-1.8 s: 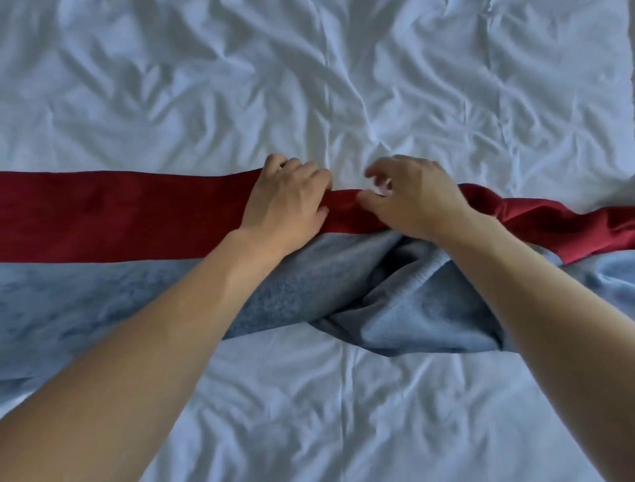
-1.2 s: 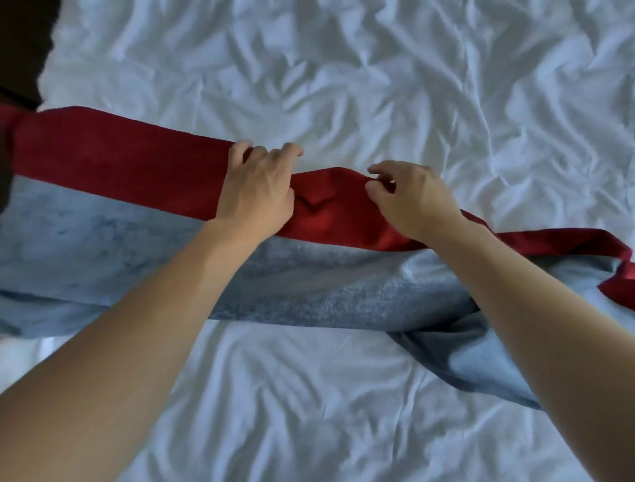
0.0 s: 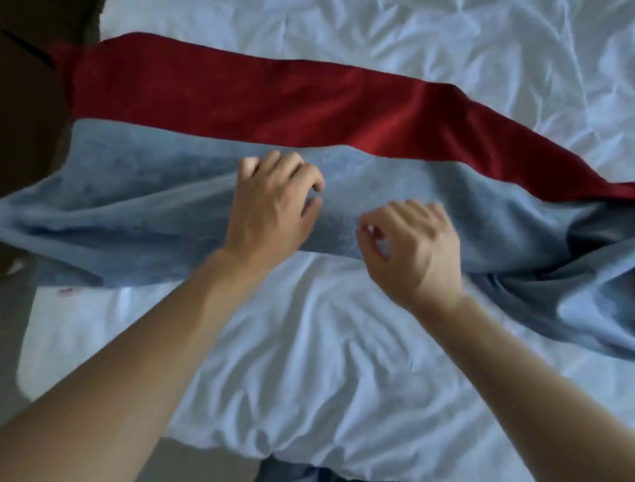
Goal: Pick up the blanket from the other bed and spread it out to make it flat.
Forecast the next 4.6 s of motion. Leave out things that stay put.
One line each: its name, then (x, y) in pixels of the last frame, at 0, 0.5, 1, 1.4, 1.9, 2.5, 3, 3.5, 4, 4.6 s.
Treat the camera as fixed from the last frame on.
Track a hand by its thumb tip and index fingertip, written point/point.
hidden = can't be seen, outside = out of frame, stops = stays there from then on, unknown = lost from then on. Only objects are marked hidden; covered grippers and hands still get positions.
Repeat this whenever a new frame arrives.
blue blanket with red stripe: (486, 214) (475, 234) (472, 178) (461, 189) (465, 201) (465, 202) (472, 192) (474, 198) (469, 211) (475, 233)
left hand: (313, 194)/(312, 190) (318, 258)/(331, 236) (343, 196)/(336, 141) (350, 237)/(354, 213) (321, 247)/(327, 248) (350, 245)/(364, 218) (360, 214)/(364, 203) (353, 235)/(364, 235) (347, 255)/(354, 258) (310, 267)/(312, 271)
right hand: (371, 219)/(371, 229) (403, 283)/(401, 254) (388, 221)/(415, 172) (421, 238)/(421, 227) (408, 262)/(411, 239) (441, 270)/(462, 235) (464, 244)/(478, 226) (490, 271)/(486, 256) (485, 284)/(481, 276) (517, 315)/(507, 306)

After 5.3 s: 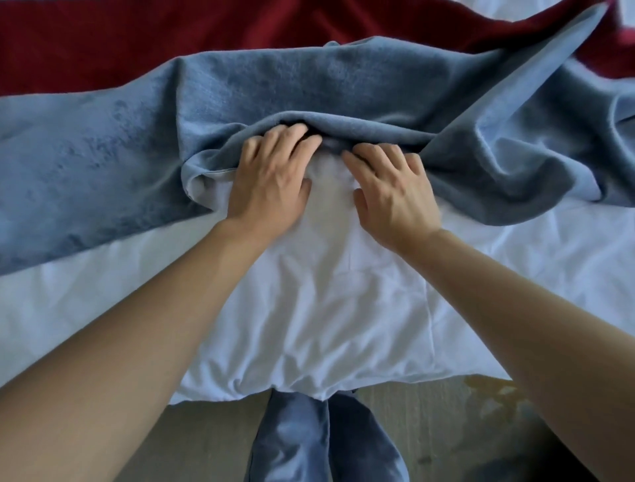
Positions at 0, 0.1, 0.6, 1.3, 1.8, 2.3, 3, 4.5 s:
blue blanket with red stripe: (372, 89) (372, 84) (365, 97) (368, 121) (362, 115) (396, 115) (423, 124) (469, 132)
left hand: (302, 174)/(312, 135) (302, 163)/(311, 128) (276, 171)/(285, 175) (304, 236)/(311, 240) (467, 254)/(476, 240) (515, 175)/(525, 153) (510, 217)/(504, 219) (588, 223)/(593, 228)
right hand: (366, 184)/(351, 153) (366, 172)/(354, 141) (381, 175)/(377, 173) (384, 229)/(380, 231) (549, 246)/(553, 223) (594, 194)/(590, 170) outside/(631, 223) outside

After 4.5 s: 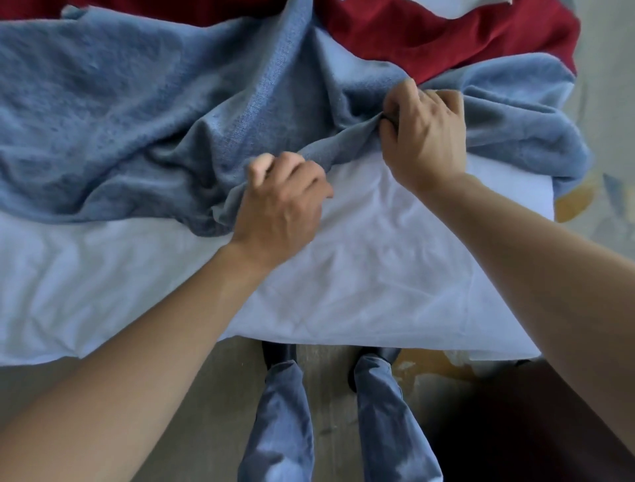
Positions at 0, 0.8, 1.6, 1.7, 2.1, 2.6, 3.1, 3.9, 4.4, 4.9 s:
blue blanket with red stripe: (104, 89) (111, 83) (116, 92) (116, 93) (153, 96) (210, 98) (276, 92) (170, 118) (109, 112) (108, 107)
left hand: (310, 186)/(323, 191) (344, 172)/(363, 176) (341, 168)/(347, 180) (338, 173)/(347, 181) (404, 183)/(412, 189) (434, 190)/(445, 189) (471, 192)/(486, 191) (421, 253)/(435, 244) (201, 257)/(213, 257) (58, 228)/(62, 214)
right hand: (398, 116)/(395, 110) (372, 159)/(387, 141) (462, 154)/(446, 149) (482, 154)/(470, 133) (559, 165)/(576, 112) (582, 171)/(619, 104) (592, 185)/(591, 163) (484, 255)/(482, 234) (362, 273)/(356, 259) (127, 235)/(118, 230)

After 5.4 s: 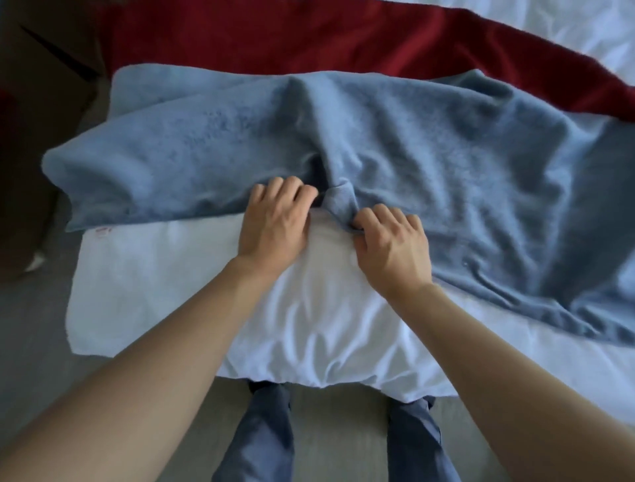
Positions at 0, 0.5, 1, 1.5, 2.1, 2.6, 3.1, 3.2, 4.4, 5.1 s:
blue blanket with red stripe: (486, 164) (459, 161) (476, 171) (425, 161) (282, 151) (289, 152) (373, 113) (403, 99) (310, 94) (320, 120)
left hand: (297, 209)/(304, 199) (269, 203)/(280, 200) (242, 254)/(259, 251) (150, 236)/(161, 228) (108, 216)/(106, 215) (106, 240)/(97, 242) (109, 136)/(123, 123) (128, 99)/(139, 89) outside outside
right hand: (365, 235)/(365, 232) (373, 254)/(369, 247) (361, 267)/(356, 262) (215, 246)/(208, 243) (134, 220)/(129, 222) (125, 242)/(120, 246) (150, 145)/(157, 141) (176, 107)/(182, 104) outside outside

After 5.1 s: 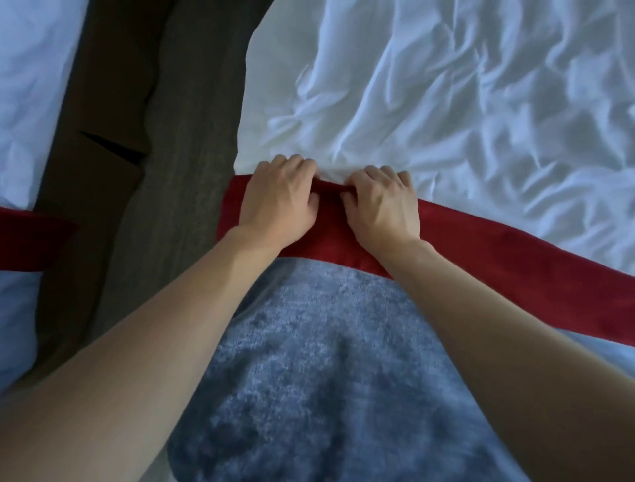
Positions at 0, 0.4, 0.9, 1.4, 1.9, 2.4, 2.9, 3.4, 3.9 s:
blue blanket with red stripe: (471, 432) (577, 416) outside (625, 417) outside outside outside outside outside
left hand: (309, 190)/(308, 179) (465, 228)/(464, 218) outside outside outside outside outside outside outside
right hand: (352, 188)/(355, 189) (542, 253)/(543, 244) outside outside outside outside outside outside outside

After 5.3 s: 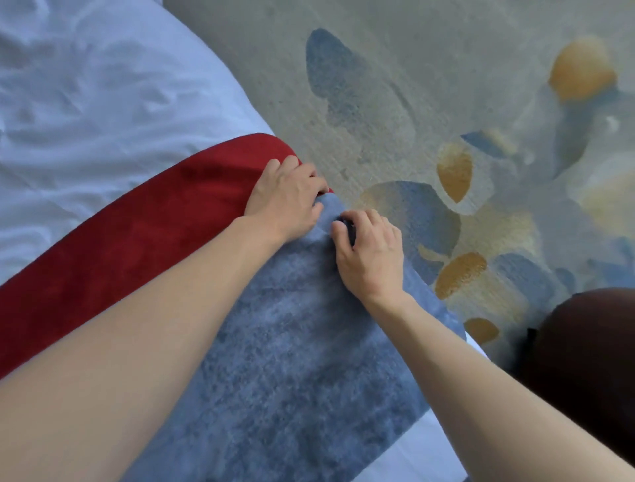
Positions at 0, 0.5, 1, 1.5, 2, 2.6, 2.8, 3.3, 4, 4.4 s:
blue blanket with red stripe: (189, 432) (165, 416) (144, 431) (143, 419) (147, 418) (60, 427) outside outside outside outside
left hand: (323, 198)/(324, 184) (323, 187)/(316, 190) (285, 161)/(278, 159) (277, 150)/(273, 159) (280, 151)/(276, 149) (355, 283)/(352, 240) (311, 294)/(308, 250) (30, 478)/outside outside outside
right hand: (339, 222)/(342, 223) (328, 201)/(332, 213) (322, 199)/(322, 196) (308, 186)/(307, 187) (313, 196)/(319, 192) (404, 309)/(414, 291) (323, 307)/(332, 268) outside outside outside

